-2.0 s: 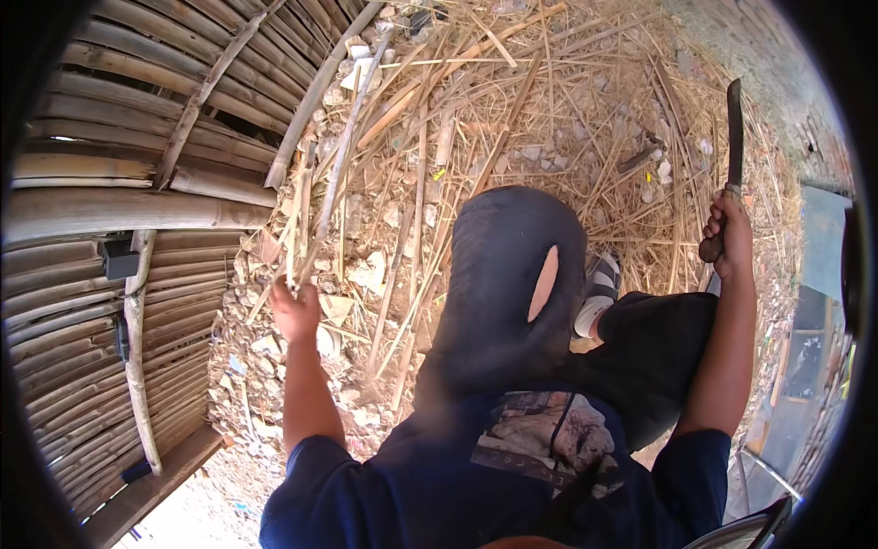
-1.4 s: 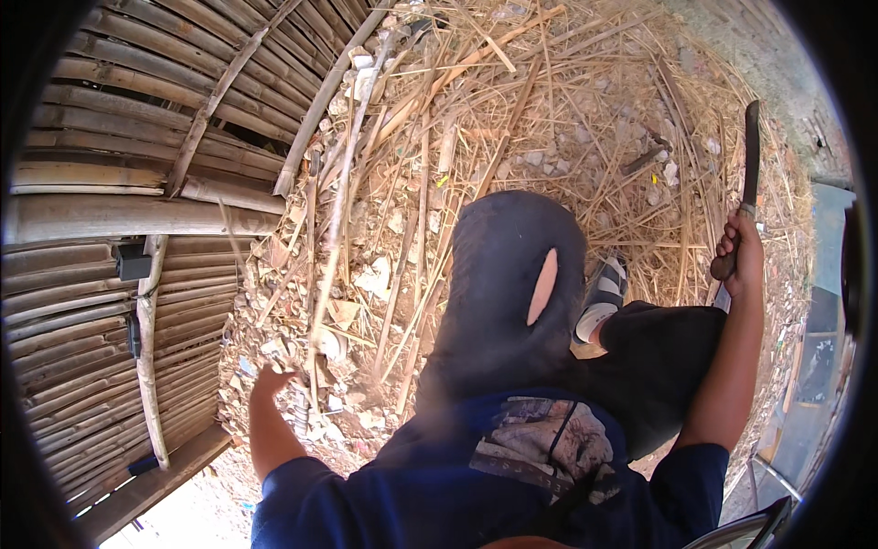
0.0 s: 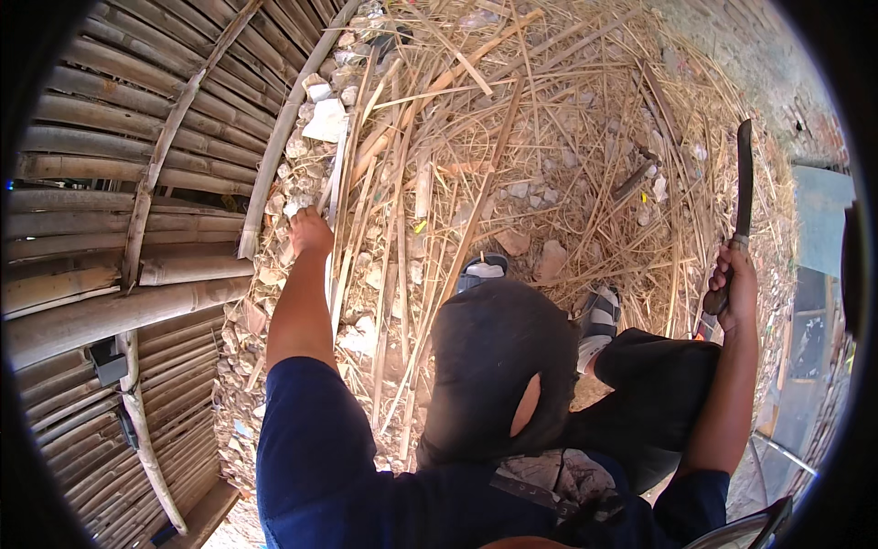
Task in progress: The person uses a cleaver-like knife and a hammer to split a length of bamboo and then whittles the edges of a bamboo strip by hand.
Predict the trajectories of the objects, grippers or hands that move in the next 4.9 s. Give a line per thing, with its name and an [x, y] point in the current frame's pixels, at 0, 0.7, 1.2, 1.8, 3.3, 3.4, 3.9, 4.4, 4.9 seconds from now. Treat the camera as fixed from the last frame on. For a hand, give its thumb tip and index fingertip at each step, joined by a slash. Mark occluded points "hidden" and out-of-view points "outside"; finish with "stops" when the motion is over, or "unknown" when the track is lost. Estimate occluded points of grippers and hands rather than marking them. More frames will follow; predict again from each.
machete-like knife with wooden handle: [744, 220] [741, 203] [753, 210] [764, 207] [784, 233] [805, 256] hidden hidden hidden
wide brown bamboo strip: [324, 199] [294, 157] [170, 161] [725, 318] [737, 129] [726, 134] [741, 119] [738, 116] [834, 238]
left hand: [319, 223]/[310, 208] [253, 206]/[238, 209] [45, 280]/[41, 229] unknown
right hand: [728, 242]/[726, 248] [722, 241]/[722, 239] [729, 247]/[727, 243] [727, 278]/[721, 239] [760, 282]/[749, 265] [781, 300]/[768, 285] unknown

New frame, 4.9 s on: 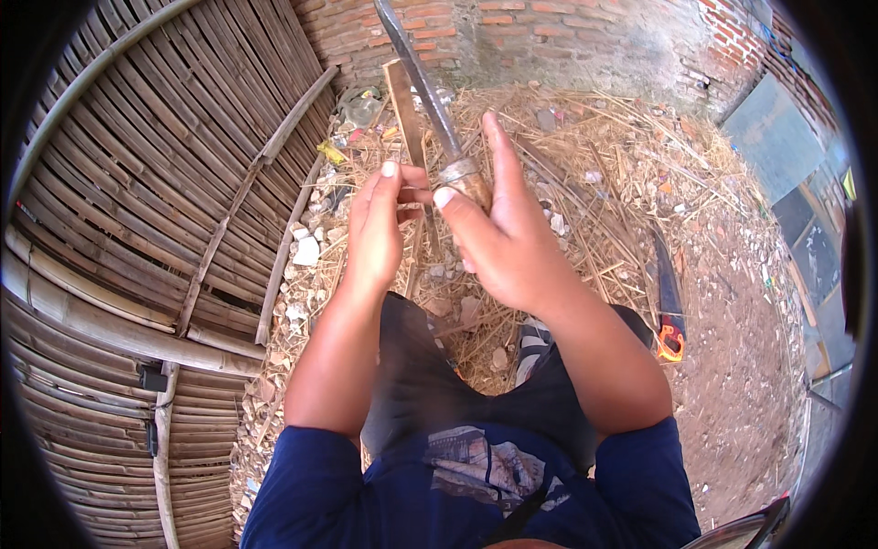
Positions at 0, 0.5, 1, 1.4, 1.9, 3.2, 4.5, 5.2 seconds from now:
machete-like knife with wooden handle: [443, 130] [378, 164] [300, 185] [270, 190] [206, 171] [268, 116] [314, 155] [322, 166]
wide brown bamboo strip: [413, 144] [394, 154] [364, 161] [352, 170] [331, 181] [343, 130] [358, 172] [360, 172]
hammer with dark handle: [520, 225] [520, 225] [520, 225] [520, 225] [520, 225] [564, 147] outside outside
left hand: [407, 168]/[415, 169] [389, 194]/[414, 207] [279, 247]/[320, 246] [241, 256]/[286, 258] [186, 264]/[225, 261] [237, 161]/[265, 183] [288, 202]/[333, 223] [307, 205]/[344, 225]
right hand: [451, 196]/[490, 132] [429, 219]/[466, 147] [363, 172]/[370, 157] [349, 178]/[355, 163] [507, 198]/[514, 205] [583, 163]/[595, 182] [497, 42]/[500, 17] [483, 21]/outside

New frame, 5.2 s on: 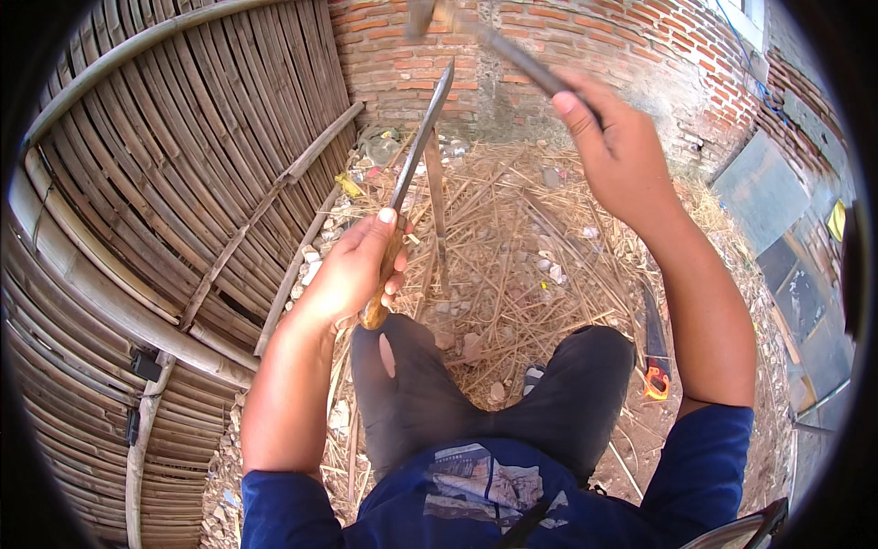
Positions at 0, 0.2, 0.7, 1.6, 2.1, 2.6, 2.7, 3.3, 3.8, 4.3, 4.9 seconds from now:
machete-like knife with wooden handle: [405, 181] [405, 180] [409, 190] [421, 205] [419, 219] [409, 221] [406, 219] [407, 217] [408, 226] [408, 235] [425, 231]
hammer with dark handle: [519, 58] [519, 96] [515, 115] [525, 139] [499, 185] [502, 182] [526, 152] [521, 155] [497, 173] [487, 201] [494, 201]
left hand: [390, 209]/[410, 235] [394, 213]/[412, 237] [395, 225]/[412, 247] [402, 239]/[415, 261] [402, 244]/[410, 267] [396, 269]/[365, 272] [396, 266]/[363, 271] [396, 264]/[363, 268] [397, 268]/[363, 274] [399, 272]/[367, 274] [411, 269]/[383, 270]
right hand: [562, 102]/[560, 78] [551, 140]/[550, 117] [541, 150]/[542, 129] [538, 184]/[541, 160] [519, 202]/[524, 184] [522, 214]/[523, 196] [539, 202]/[540, 179] [538, 198]/[538, 179] [517, 207]/[518, 189] [504, 231]/[505, 219] [509, 239]/[511, 229]

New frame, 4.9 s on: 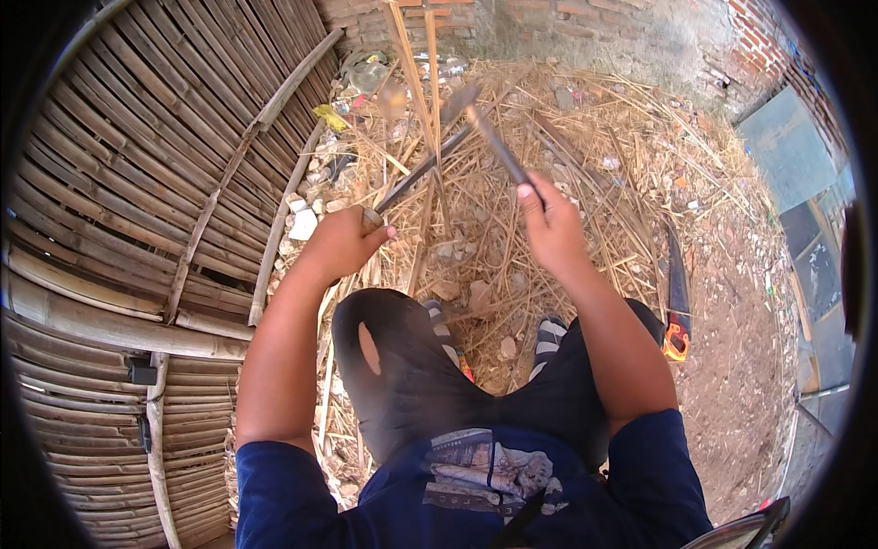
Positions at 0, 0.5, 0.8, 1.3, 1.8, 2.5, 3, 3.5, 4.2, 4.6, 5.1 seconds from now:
machete-like knife with wooden handle: [409, 180] [408, 185] [412, 186] [411, 191] [416, 196] [414, 221] [409, 220] [420, 217] [461, 209] [438, 209] [433, 217]
wide brown bamboo strip: [421, 110] [421, 120] [421, 122] [417, 121] [422, 122] [327, 137] [372, 121] [342, 118] [420, 122] [356, 137] [365, 147]
hammer with dark handle: [498, 147] [499, 149] [480, 174] [477, 183] [476, 185] [484, 203] [534, 210] [578, 248] stops
left hand: [394, 232]/[361, 234] [395, 231]/[362, 231] [401, 227]/[369, 227] [403, 229]/[374, 228] [404, 231]/[378, 229] [400, 256]/[376, 254] [397, 236]/[395, 253] [421, 228]/[428, 242] [409, 134]/[382, 127] [377, 140]/[375, 143] [361, 135]/[357, 146]
right hand: [521, 191]/[522, 174] [523, 187]/[524, 170] [502, 206]/[510, 191] [498, 209]/[504, 193] [501, 207]/[507, 193] [495, 218]/[498, 215] [534, 217]/[536, 226] [464, 239]/[477, 230] [474, 242]/[489, 235] [465, 236]/[480, 234] [457, 246]/[475, 239]

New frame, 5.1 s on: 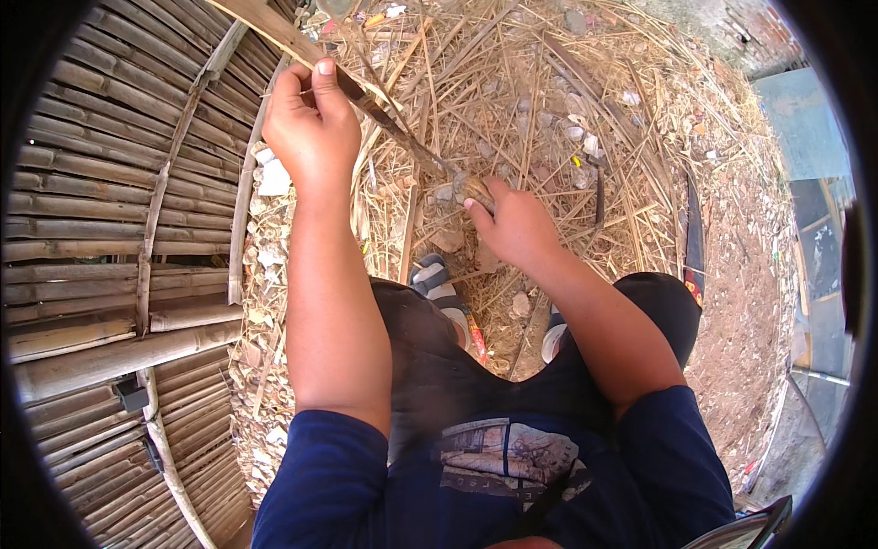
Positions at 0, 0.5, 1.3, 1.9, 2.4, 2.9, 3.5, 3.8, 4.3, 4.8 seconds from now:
machete-like knife with wooden handle: [436, 163] [431, 165] [413, 154] [421, 178] [435, 187] [459, 201] [438, 198] [417, 192] [407, 154] [355, 158]
wide brown bamboo strip: [336, 78] [336, 86] [305, 91] [314, 99] [296, 121] [312, 119] [307, 123] [296, 130] [293, 128] [288, 128]
left hand: [329, 63]/[325, 78] [319, 65]/[312, 83] [293, 74]/[287, 93] [292, 73]/[286, 92] [181, 70]/[242, 32] [174, 86]/[259, 82] [162, 95]/[237, 96] [155, 99]/[229, 101] [155, 102]/[227, 99] [153, 108]/[228, 104]
right hand: [472, 203]/[492, 190] [462, 201]/[477, 190] [446, 202]/[457, 195] [445, 216]/[456, 204] [461, 216]/[474, 206] [475, 228]/[484, 223] [455, 231]/[463, 219] [450, 235]/[458, 223] [438, 209]/[443, 194] [413, 222]/[418, 197]

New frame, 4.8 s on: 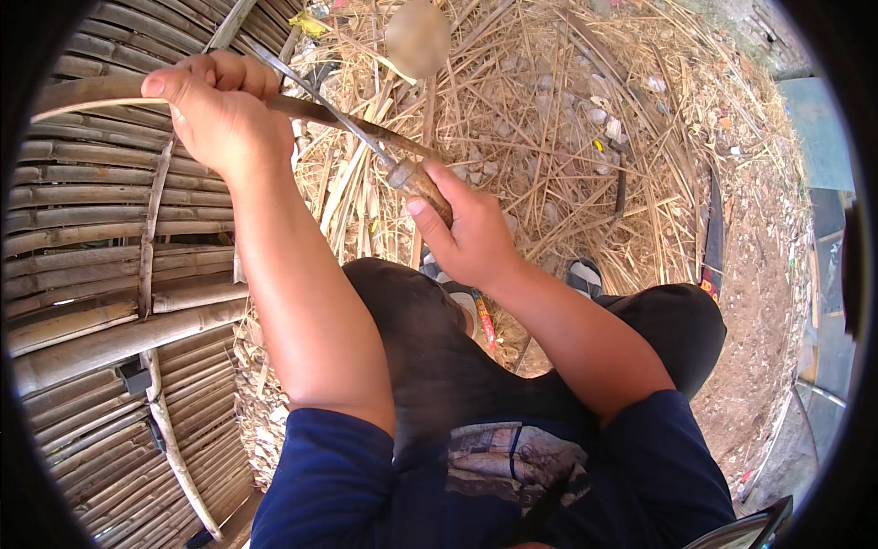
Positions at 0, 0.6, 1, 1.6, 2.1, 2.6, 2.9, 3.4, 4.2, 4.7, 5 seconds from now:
machete-like knife with wooden handle: [359, 135] [419, 164] [402, 157] [440, 167] [448, 172] [454, 176] [408, 160] [450, 180] [463, 202] [468, 187] [476, 200]
wide brown bamboo strip: [279, 103] [290, 99] [294, 101] [296, 100] [304, 95] [302, 99] [293, 104] stops
left hand: [129, 94]/[214, 81] [132, 84]/[224, 79] [133, 85]/[211, 80] [132, 80]/[219, 81] [144, 66]/[230, 68] [132, 85]/[223, 79] [124, 93]/[217, 81] [134, 82]/[214, 74] [137, 81]/[218, 73] [127, 92]/[216, 78] [123, 98]/[211, 79]
right hand: [420, 205]/[428, 177] [442, 216]/[453, 191] [441, 214]/[448, 189] [459, 215]/[468, 194] [465, 222]/[476, 204] [464, 223]/[472, 207] [445, 212]/[450, 194] [466, 225]/[482, 220] [475, 225]/[485, 218] [476, 213]/[478, 224] [484, 229]/[496, 228]

